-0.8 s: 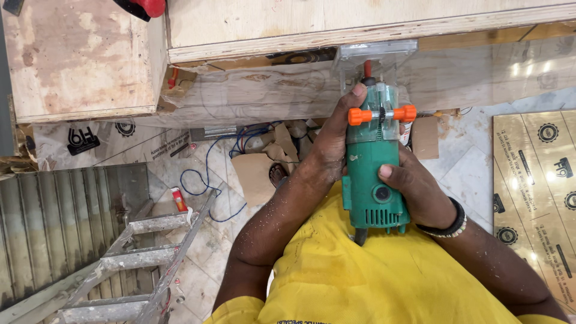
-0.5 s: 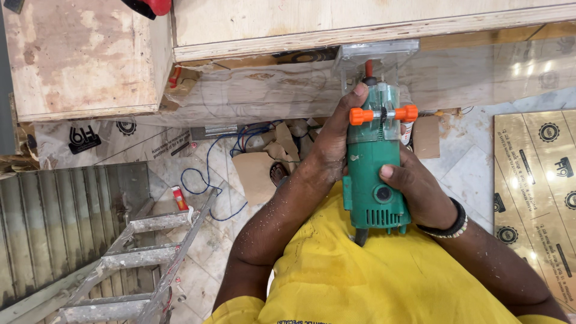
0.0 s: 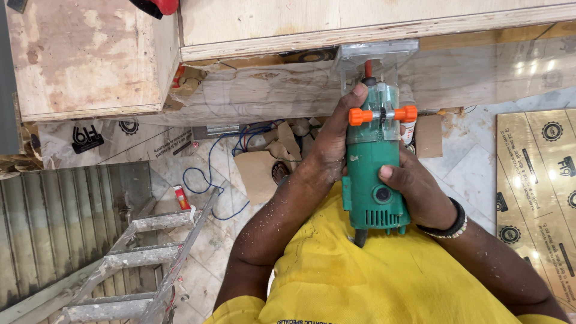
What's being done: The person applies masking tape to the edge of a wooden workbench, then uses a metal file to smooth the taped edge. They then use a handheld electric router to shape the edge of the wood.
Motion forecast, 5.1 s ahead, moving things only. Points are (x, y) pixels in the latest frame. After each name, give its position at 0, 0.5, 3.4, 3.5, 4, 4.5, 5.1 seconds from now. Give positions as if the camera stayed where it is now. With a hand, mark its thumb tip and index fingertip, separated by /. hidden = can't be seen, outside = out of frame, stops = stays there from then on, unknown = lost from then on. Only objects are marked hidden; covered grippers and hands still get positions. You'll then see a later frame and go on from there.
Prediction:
green handheld electric router: (374, 148) (372, 149) hidden hidden (495, 235) (361, 204) (280, 154)

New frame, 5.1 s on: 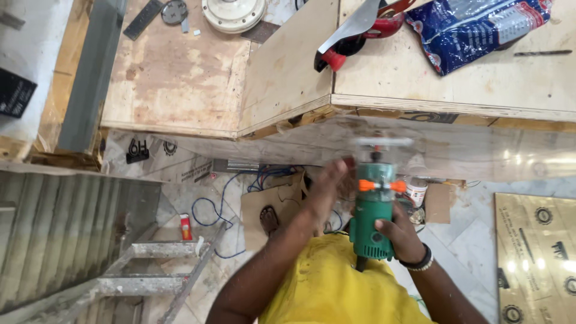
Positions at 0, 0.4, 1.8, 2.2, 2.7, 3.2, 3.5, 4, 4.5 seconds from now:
green handheld electric router: (374, 204) (354, 189) stops
left hand: (339, 160)/(359, 160) (354, 180)/(359, 168) (360, 180)/(362, 174) (359, 178)/(363, 174) (358, 179)/(363, 174) (358, 180)/(364, 176) (358, 179)/(363, 175) (358, 180)/(363, 178) (362, 181)/(365, 178)
right hand: (379, 223)/(364, 204) (357, 208)/(353, 191) (358, 211)/(350, 201) (358, 210)/(349, 197) (356, 211)/(352, 198) (355, 213)/(353, 193) (355, 214)/(353, 195) (355, 214)/(354, 196) (366, 215)/(358, 195)

